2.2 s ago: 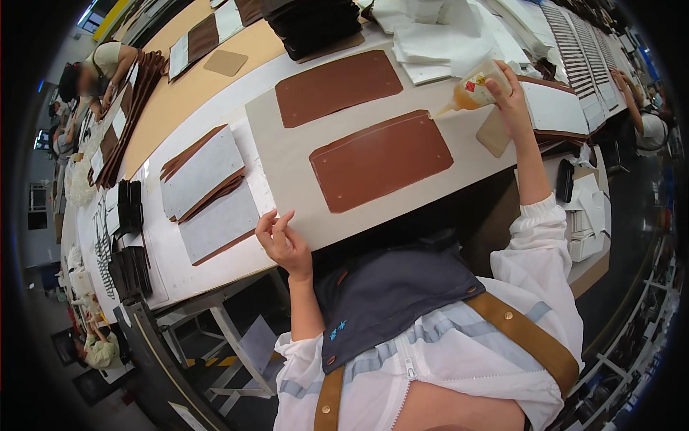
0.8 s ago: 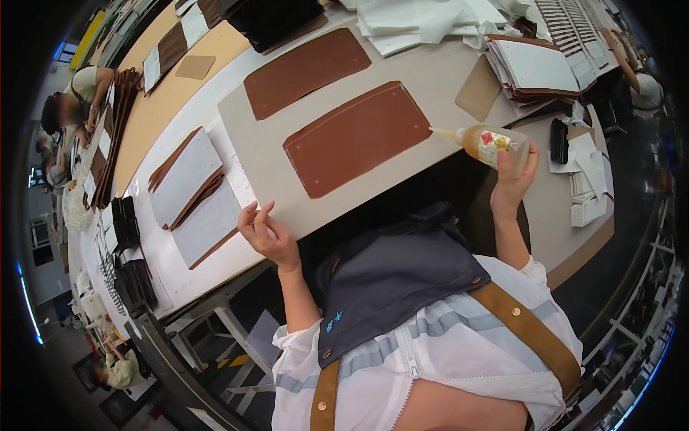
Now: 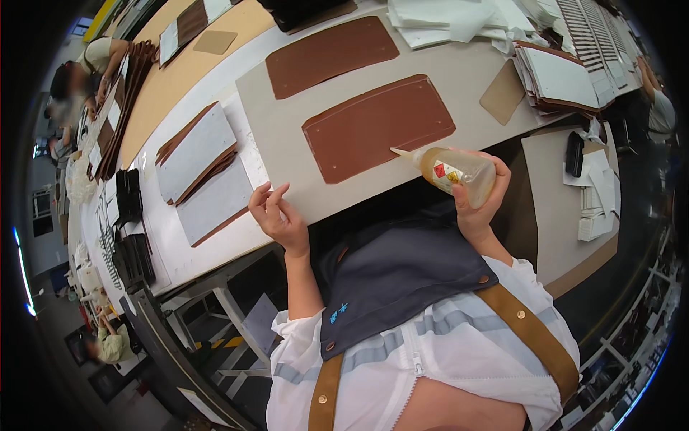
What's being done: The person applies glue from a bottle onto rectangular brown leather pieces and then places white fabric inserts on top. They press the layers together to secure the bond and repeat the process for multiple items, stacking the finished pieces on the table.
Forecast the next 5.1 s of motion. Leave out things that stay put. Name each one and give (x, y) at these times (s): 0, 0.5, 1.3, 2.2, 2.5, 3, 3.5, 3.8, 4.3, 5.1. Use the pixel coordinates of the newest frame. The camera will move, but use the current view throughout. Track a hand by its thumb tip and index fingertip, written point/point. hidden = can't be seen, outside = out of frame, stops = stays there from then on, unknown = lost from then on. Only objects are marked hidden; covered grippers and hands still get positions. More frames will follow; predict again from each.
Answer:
glue squeeze bottle: (452, 172) (384, 194) (517, 110) stops
white fabric insert: hidden hidden hidden (498, 43) (487, 108) (399, 109) (386, 141) (379, 129) stops
left hand: (276, 197)/(284, 185) (280, 198)/(287, 186) (277, 200)/(284, 188) (361, 130)/(302, 88) (444, 157)/(431, 105) (318, 132)/(314, 118) (319, 158)/(300, 128) (319, 152)/(314, 133) (325, 148)/(317, 136) (326, 149)/(317, 137)
right hand: (448, 185)/(483, 157) (381, 212)/(408, 170) (529, 83)/(546, 78) (511, 17)/outside (545, 70)/outside (477, 92)/(472, 87) (454, 111)/(448, 110) (442, 97)/(436, 96) (433, 87)/(428, 87) (433, 88)/(429, 88)

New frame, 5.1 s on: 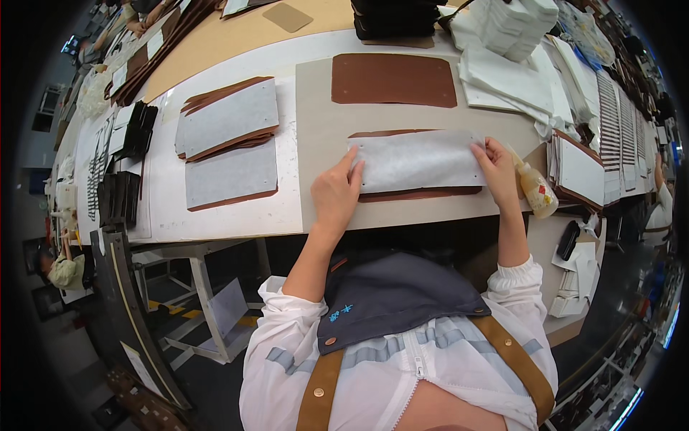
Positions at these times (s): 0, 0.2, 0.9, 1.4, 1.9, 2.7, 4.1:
left hand: (361, 165)/(356, 151) (363, 165)/(356, 150) (360, 168)/(353, 151) (359, 168)/(351, 151) (360, 172)/(351, 151) (449, 205)/(456, 173) (454, 213)/(461, 173)
right hand: (474, 147)/(470, 145) (474, 148)/(472, 145) (466, 155)/(470, 147) (464, 156)/(471, 146) (463, 159)/(472, 147) (463, 158)/(473, 146) (478, 195)/(492, 169)

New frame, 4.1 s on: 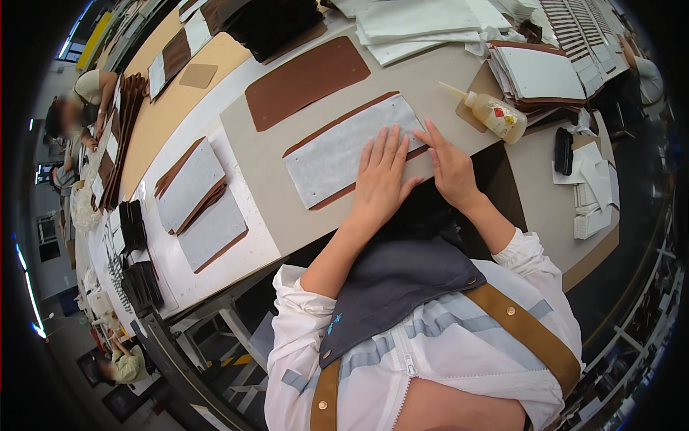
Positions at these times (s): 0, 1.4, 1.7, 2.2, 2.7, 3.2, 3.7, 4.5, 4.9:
left hand: (419, 178)/(406, 136) (396, 162)/(391, 143) (376, 163)/(381, 143) (311, 178)/(305, 155) (315, 212)/(303, 199) (321, 210)/(314, 199) (311, 191)/(297, 171) (334, 183)/(306, 152) (361, 216)/(341, 172)
right hand: (432, 150)/(430, 118) (404, 137)/(405, 97) (392, 144)/(398, 97) (395, 131)/(394, 98) (346, 194)/(331, 186) (346, 194)/(336, 188) (347, 162)/(332, 149) (356, 191)/(340, 140) (378, 214)/(364, 157)

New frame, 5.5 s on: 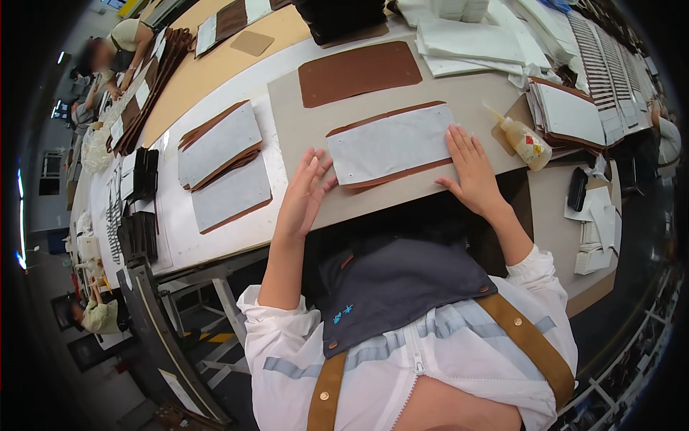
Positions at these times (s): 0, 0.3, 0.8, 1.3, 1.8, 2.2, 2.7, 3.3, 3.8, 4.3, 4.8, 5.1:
glue squeeze bottle: (525, 142) (525, 142) (525, 142) (525, 142) (525, 142) (522, 142) (531, 140) (516, 129) (505, 132) (503, 132) (502, 132) (497, 133)
brown leather piece: (388, 113) (393, 147) (384, 143) (215, 138) hidden hidden hidden hidden hidden hidden hidden hidden
white fabric insert: (391, 144) (393, 145) (384, 142) (216, 137) (223, 141) stops
brown leather piece: (360, 72) (360, 72) (360, 72) (360, 72) (360, 71) (361, 64) (355, 63) (398, 147) stops
left hand: (312, 160)/(314, 149) (338, 145)/(334, 154) (329, 143)/(323, 158) (171, 153)/(171, 155) (357, 98)/(354, 79) (359, 83)/(355, 82) (359, 79)/(349, 78) (422, 194)/(424, 159) (374, 162)/(379, 149) (280, 184)/(285, 193) (279, 188)/(286, 196) (285, 192)/(290, 198)
right hand: (438, 178)/(452, 131) (437, 173)/(458, 128) (437, 132)/(459, 98) (436, 135)/(457, 100) (478, 135)/(491, 109) (534, 154)/(550, 145) (545, 150)/(550, 141) (532, 130)/(538, 122) (508, 130)/(527, 125) (506, 131)/(525, 126) (505, 133)/(525, 128) (498, 133)/(520, 126)

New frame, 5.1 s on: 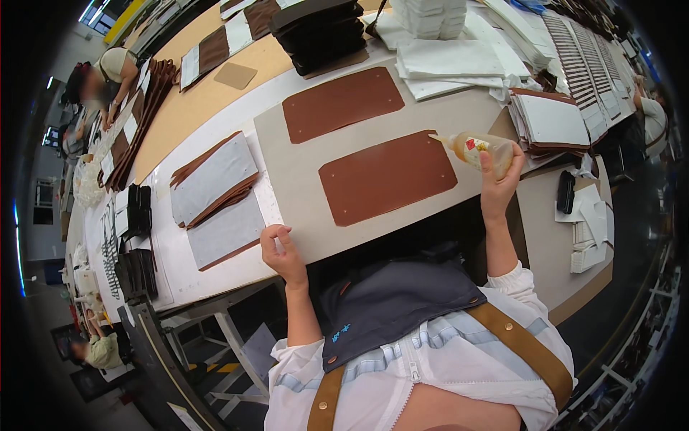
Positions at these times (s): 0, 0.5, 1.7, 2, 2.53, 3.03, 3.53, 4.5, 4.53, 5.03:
glue squeeze bottle: (481, 151) (444, 159) (335, 149) (330, 151) (333, 181) (460, 104) (480, 107) (512, 153) (517, 154) (512, 204)
left hand: (279, 227)/(285, 233) (282, 228)/(286, 233) (273, 232)/(272, 226) (273, 233)/(273, 226) (274, 232)/(276, 227) (273, 234)/(274, 227) stops
right hand: (482, 152)/(504, 142) (447, 162)/(474, 143) (371, 133)/(375, 103) (364, 134)/(367, 105) (368, 165)/(367, 132) (507, 86)/(479, 80) (494, 98)/(495, 85) (528, 138)/(519, 125) (536, 139)/(523, 128) (508, 206)/(529, 197)

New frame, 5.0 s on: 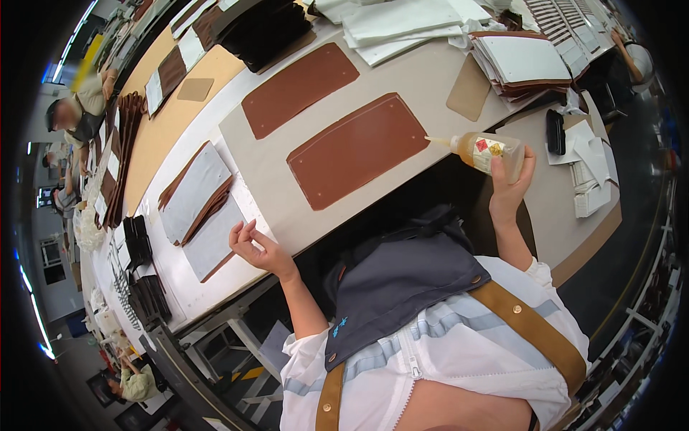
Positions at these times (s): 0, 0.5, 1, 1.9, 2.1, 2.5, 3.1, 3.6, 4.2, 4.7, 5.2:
glue squeeze bottle: (488, 152) (469, 167) (415, 194) (464, 104) (480, 101) stops
white fabric insert: hidden hidden hidden (397, 17) (397, 17) (397, 17) (398, 19) outside (404, 8) outside outside
left hand: (252, 231)/(253, 223) (251, 230)/(253, 223) (253, 231)/(255, 223) (256, 232)/(258, 226) (256, 230)/(258, 223) (254, 231)/(257, 224) (256, 230)/(259, 224) (249, 212)/(249, 203) (386, 26)/(381, 29) (360, 42)/(364, 49) outside/(463, 14)
right hand: (492, 156)/(514, 143) (465, 174)/(499, 152) (417, 206)/(447, 175) (503, 112)/(487, 95) (503, 106)/(511, 104) (389, 40)/(385, 32) (376, 33)/(381, 32) outside (386, 18)/(383, 20) outside outside

